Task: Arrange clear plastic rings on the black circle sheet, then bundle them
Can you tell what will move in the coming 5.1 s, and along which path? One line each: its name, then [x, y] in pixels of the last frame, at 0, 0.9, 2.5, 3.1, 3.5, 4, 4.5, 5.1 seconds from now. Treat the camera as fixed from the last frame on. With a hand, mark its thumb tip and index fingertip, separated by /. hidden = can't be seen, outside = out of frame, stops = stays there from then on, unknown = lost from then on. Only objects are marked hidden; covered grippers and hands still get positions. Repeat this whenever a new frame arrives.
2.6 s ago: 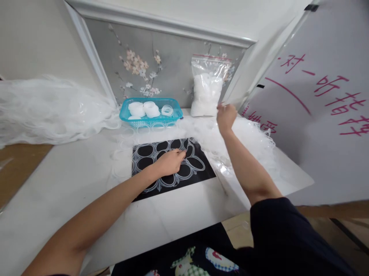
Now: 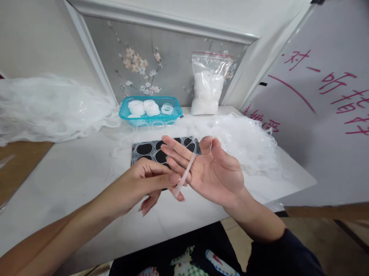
white tweezers: hidden hidden hidden [220, 184] [203, 202] [254, 216] [253, 208] [204, 187]
bundle of clear plastic rings: [184, 176] [187, 181] [187, 182] [181, 165] [172, 165] [185, 177] [183, 179] [159, 171]
left hand: [182, 178]/[181, 193] [188, 184]/[186, 198] [189, 188]/[188, 202] [164, 176]/[175, 167] [167, 182]/[174, 190] [171, 201]/[170, 216] [175, 211]/[179, 205] [162, 175]/[176, 168]
right hand: [214, 137]/[196, 150] [218, 137]/[194, 155] [211, 141]/[185, 155] [211, 241]/[191, 240] [185, 223]/[178, 215] [232, 271]/[237, 246] [234, 249]/[234, 236] [196, 208]/[191, 203]

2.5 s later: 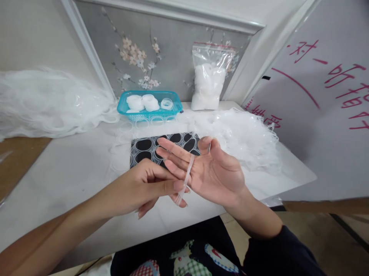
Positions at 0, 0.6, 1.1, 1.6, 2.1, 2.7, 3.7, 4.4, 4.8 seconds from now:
white tweezers: hidden [220, 182] [202, 199] [256, 215] [254, 206] [204, 184] [204, 158] [214, 168] [208, 162]
clear plastic sheet of rings: [156, 146] [156, 146] [156, 146] [156, 146] [156, 146] [156, 146] [156, 146] [156, 155] [147, 156]
bundle of clear plastic rings: [186, 179] [180, 161] [171, 161] [184, 173] [182, 175] [158, 167] [131, 104] stops
left hand: [188, 184]/[187, 199] [163, 173]/[174, 163] [165, 179]/[173, 186] [170, 199]/[168, 212] [173, 208]/[177, 202] [160, 172]/[174, 164] [134, 112]/[127, 114] [124, 188]/[126, 180] [105, 183]/[86, 195]
right hand: [211, 136]/[184, 151] [210, 241]/[189, 238] [183, 220]/[176, 213] [232, 271]/[237, 247] [234, 248]/[234, 235] [195, 205]/[190, 201] [190, 157]/[185, 158] [206, 183]/[203, 184] [214, 183]/[212, 183]

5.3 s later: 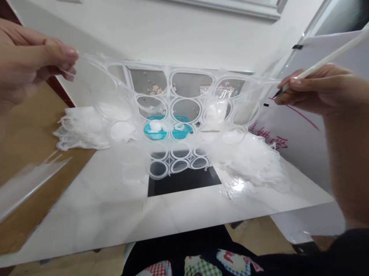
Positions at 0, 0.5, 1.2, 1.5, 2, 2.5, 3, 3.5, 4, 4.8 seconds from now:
white tweezers: [224, 135] [232, 103] [162, 161] [162, 161] [165, 160] [174, 159] [182, 159] [182, 161] [201, 139] [195, 159]

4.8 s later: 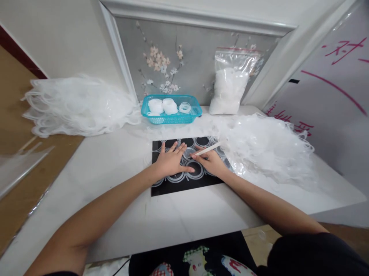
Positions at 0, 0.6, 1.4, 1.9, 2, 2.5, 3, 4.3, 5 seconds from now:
white tweezers: [206, 150] [220, 122] [217, 150] [244, 121] [250, 134] [242, 145] [262, 117] [250, 163] [247, 161]
right hand: [192, 156]/[191, 161] [207, 127]/[202, 130] [209, 151]/[207, 157] [230, 126]/[224, 128] [233, 132]/[227, 135] [225, 148]/[220, 150] [251, 117]/[243, 117] [230, 165]/[225, 167] [226, 158]/[220, 160]

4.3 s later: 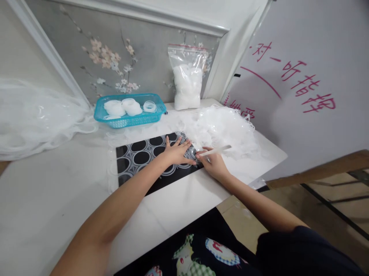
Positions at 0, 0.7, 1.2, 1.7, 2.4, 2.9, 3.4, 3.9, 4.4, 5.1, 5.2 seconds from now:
white tweezers: [213, 151] [210, 150] [192, 159] [214, 122] [182, 161] [190, 124] [167, 163] [166, 166] [169, 126] [143, 169] [143, 169]
left hand: [199, 164]/[192, 142] [187, 166]/[187, 141] [184, 168]/[186, 146] [185, 170]/[186, 143] [170, 178]/[170, 151] [171, 179]/[167, 147] [146, 190]/[148, 159] [151, 190]/[147, 157] [153, 190]/[144, 152] [132, 199]/[127, 163] [132, 199]/[126, 163]
right hand: [198, 157]/[194, 160] [192, 152]/[188, 155] [184, 162]/[181, 166] [196, 130]/[190, 132] [169, 170]/[166, 171] [177, 136]/[172, 139] [148, 181]/[146, 183] [150, 181]/[145, 184] [155, 138]/[150, 141] [127, 192]/[126, 196] [128, 192]/[126, 196]

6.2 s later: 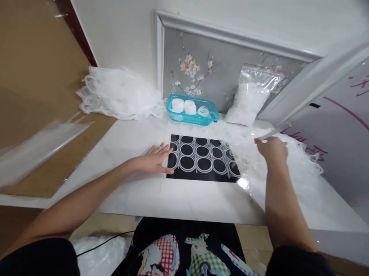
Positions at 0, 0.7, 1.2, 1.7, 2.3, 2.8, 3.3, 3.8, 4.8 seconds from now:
white tweezers: [271, 133] [181, 140] [179, 141] [181, 142] [209, 119] [208, 144] [202, 144] [203, 147] [221, 138]
left hand: [175, 174]/[174, 149] [178, 174]/[170, 164] [177, 176]/[168, 162] [179, 176]/[170, 163] [180, 174]/[170, 164] [187, 176]/[184, 160] [186, 175]/[186, 160] [185, 174]/[186, 160] [196, 146]/[194, 138]
right hand: [249, 137]/[250, 137] [171, 146]/[169, 148] [170, 148]/[168, 150] [170, 150]/[168, 151] [196, 117]/[187, 118] [193, 144]/[191, 145] [187, 151]/[186, 152] [187, 151]/[185, 153] [209, 137]/[205, 140]

